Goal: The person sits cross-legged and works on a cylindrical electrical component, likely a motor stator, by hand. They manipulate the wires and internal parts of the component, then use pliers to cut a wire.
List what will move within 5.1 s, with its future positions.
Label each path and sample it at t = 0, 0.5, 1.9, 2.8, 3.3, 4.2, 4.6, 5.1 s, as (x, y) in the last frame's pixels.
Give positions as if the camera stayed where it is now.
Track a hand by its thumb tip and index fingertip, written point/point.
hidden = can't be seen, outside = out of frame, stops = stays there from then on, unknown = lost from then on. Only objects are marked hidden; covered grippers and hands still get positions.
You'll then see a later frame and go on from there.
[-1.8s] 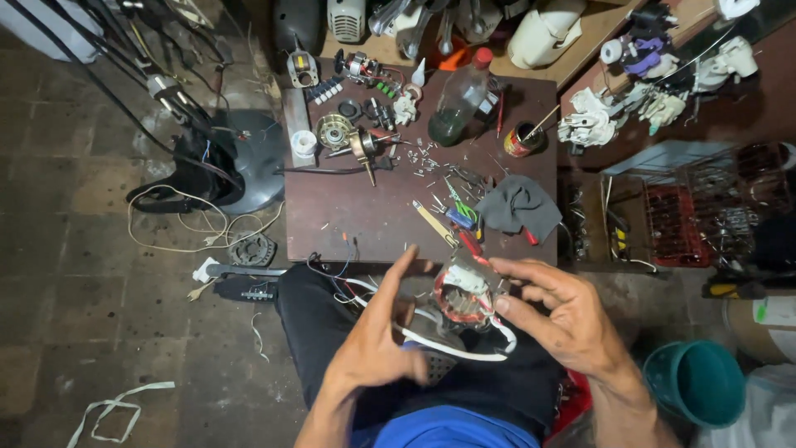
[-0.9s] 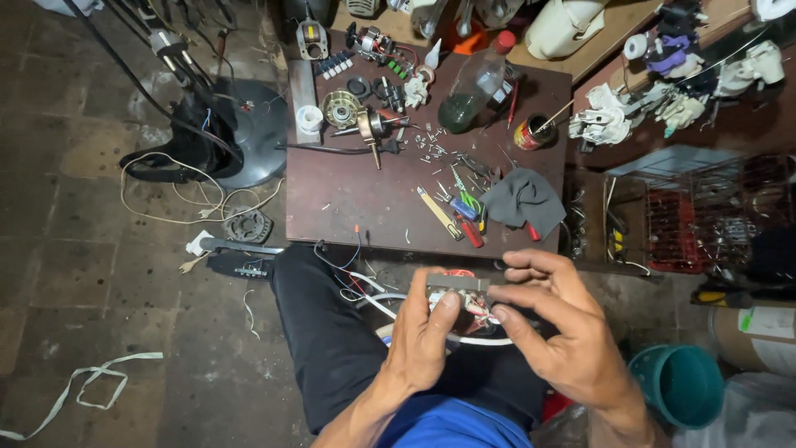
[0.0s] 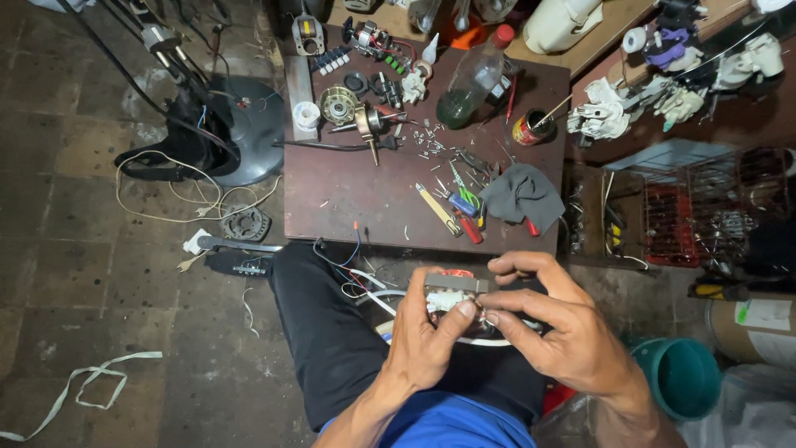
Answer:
motor stator with copper windings and white leads: (456, 296) (463, 304) (460, 301) (453, 290) (465, 305) (482, 315) stops
left hand: (468, 304)/(454, 280) (467, 299)/(474, 291) (478, 303)/(467, 290) (454, 289)/(451, 271) (459, 281)/(457, 302) (486, 285)/(490, 301) (493, 280)/(481, 308) (493, 277)/(475, 308)
right hand: (495, 316)/(483, 300) (498, 321)/(491, 309) (491, 314)/(499, 307) (510, 299)/(502, 284) (502, 311)/(500, 298) (520, 333)/(521, 317) (526, 320)/(521, 309) (521, 314)/(517, 304)

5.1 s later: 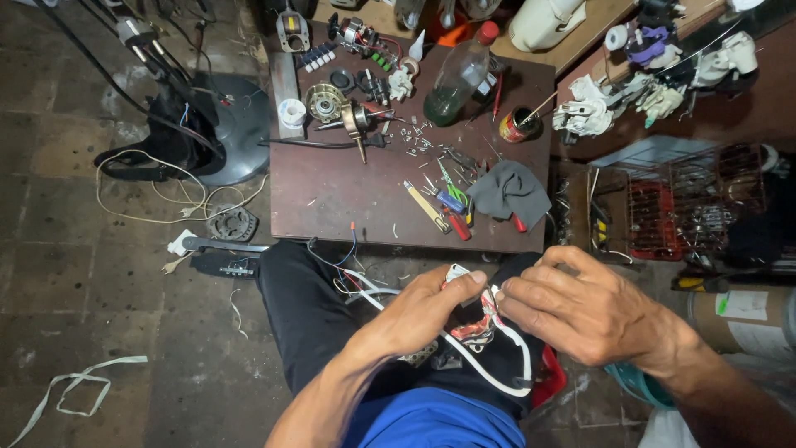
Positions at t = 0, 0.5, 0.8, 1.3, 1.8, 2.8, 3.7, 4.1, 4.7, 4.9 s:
motor stator with copper windings and white leads: (471, 306) (474, 304) (469, 287) (463, 277) (464, 280) (470, 284) (471, 292) (474, 295) stops
left hand: (481, 273)/(463, 303) (488, 272)/(474, 293) (473, 269)/(447, 290) (474, 292)/(447, 256) (476, 297)/(445, 256) (492, 302)/(451, 260) (470, 280)/(460, 285) (482, 286)/(460, 294) stops
right hand: (509, 308)/(505, 298) (521, 312)/(526, 316) (526, 298)/(555, 269) (504, 299)/(550, 274) (503, 300)/(549, 271) (505, 296)/(539, 259) (514, 304)/(548, 319) (509, 313)/(536, 318) (514, 316)/(541, 318) (517, 319)/(538, 317)

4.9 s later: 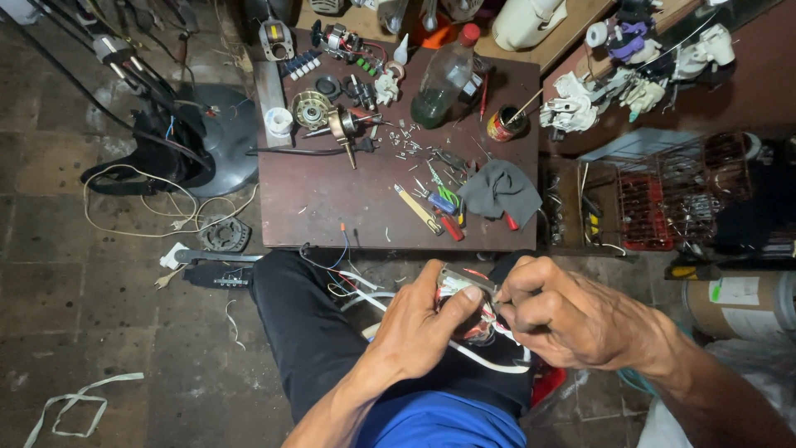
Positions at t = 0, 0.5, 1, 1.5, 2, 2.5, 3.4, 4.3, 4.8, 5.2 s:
motor stator with copper windings and white leads: (465, 301) (468, 301) (470, 298) (457, 268) (451, 264) (452, 262) (453, 264) (462, 273) stops
left hand: (474, 291)/(449, 303) (475, 289)/(444, 302) (474, 288)/(459, 295) (468, 285)/(442, 249) (462, 277)/(431, 247) (467, 274)/(434, 242) (469, 279)/(432, 242) (470, 272)/(446, 278) (474, 271)/(458, 271) (475, 274)/(459, 271)
right hand: (506, 319)/(525, 317) (512, 318)/(520, 314) (519, 315)/(521, 314) (503, 275)/(541, 243) (487, 272)/(512, 228) (482, 270)/(511, 227) (494, 271)/(513, 229) (503, 286)/(523, 299) (503, 293)/(527, 303) (504, 292)/(522, 306)

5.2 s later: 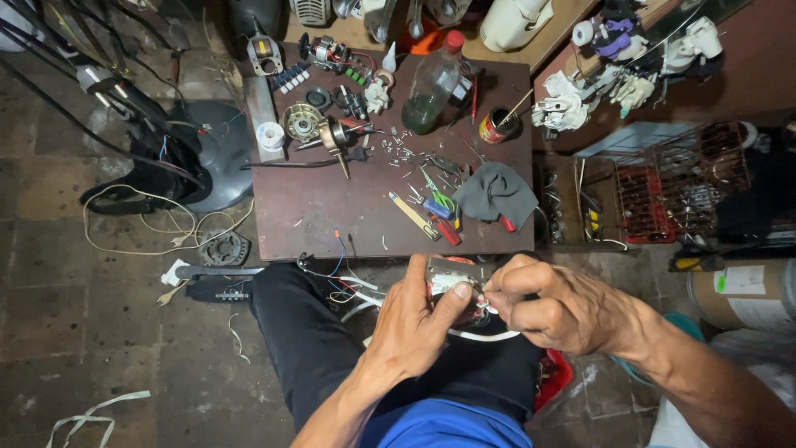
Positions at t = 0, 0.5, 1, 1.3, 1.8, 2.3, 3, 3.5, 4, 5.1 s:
motor stator with copper windings and white leads: (456, 287) (458, 288) (460, 288) (460, 287) (456, 287) (460, 295) (467, 299) (469, 300) (469, 298) (464, 292)
left hand: (464, 285)/(450, 281) (466, 287)/(449, 283) (471, 294)/(451, 275) (475, 301)/(441, 265) (470, 302)/(437, 264) (477, 320)/(438, 269) (490, 328)/(443, 270) (492, 329)/(446, 270) (495, 329)/(448, 272) (478, 310)/(445, 269)
right hand: (496, 301)/(512, 316) (496, 301)/(519, 312) (502, 308)/(519, 328) (499, 303)/(522, 332) (499, 303)/(538, 314) (503, 312)/(561, 316) (507, 317)/(562, 333) (511, 318)/(562, 339) (507, 317)/(560, 336) (522, 304)/(574, 286)

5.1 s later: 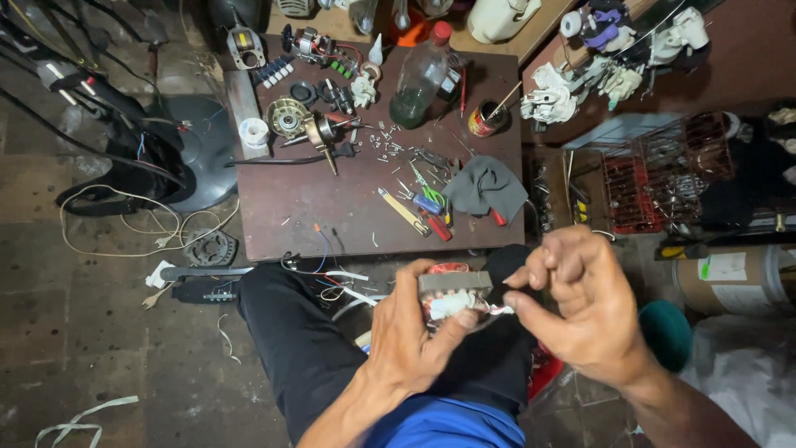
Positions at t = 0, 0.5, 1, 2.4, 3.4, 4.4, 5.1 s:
left hand: (468, 311)/(435, 269) (467, 306)/(448, 274) (470, 309)/(450, 276) (480, 334)/(428, 268) (448, 311)/(442, 270) (451, 305)/(451, 271) (449, 304)/(447, 269)
right hand: (513, 303)/(565, 285) (502, 316)/(540, 337) (503, 314)/(529, 336) (495, 300)/(540, 290) (495, 309)/(538, 323) (493, 304)/(535, 284) (505, 307)/(548, 299)

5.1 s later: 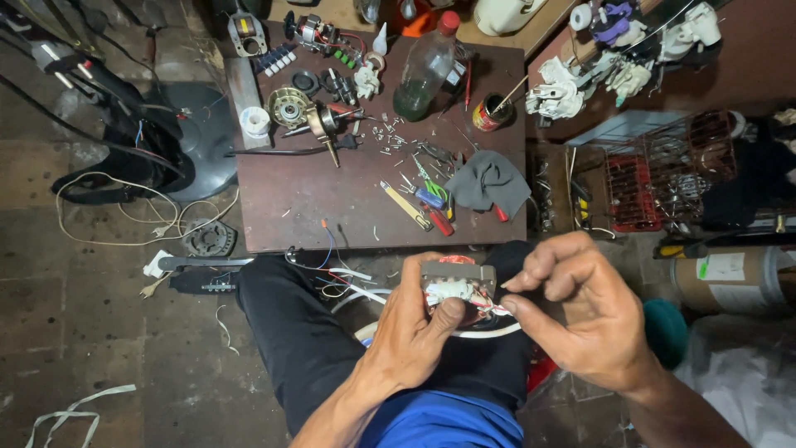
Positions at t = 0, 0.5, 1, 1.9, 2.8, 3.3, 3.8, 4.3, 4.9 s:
motor stator with copper windings and white leads: (458, 286) (455, 285) (455, 286) (460, 294) (465, 296) (460, 290) (453, 287) (411, 268) (367, 258)
left hand: (458, 301)/(453, 265) (458, 306)/(446, 263) (460, 310)/(447, 262) (477, 327)/(442, 268) (479, 328)/(445, 270) (458, 306)/(452, 268) (452, 303)/(443, 264) (387, 267)/(398, 250) (330, 261)/(347, 220)
right hand: (512, 304)/(557, 297) (511, 314)/(552, 311) (505, 312)/(559, 306) (503, 315)/(557, 289) (506, 312)/(558, 282) (514, 316)/(566, 298) (502, 303)/(541, 296) (425, 290)/(435, 250) (437, 273)/(438, 262)

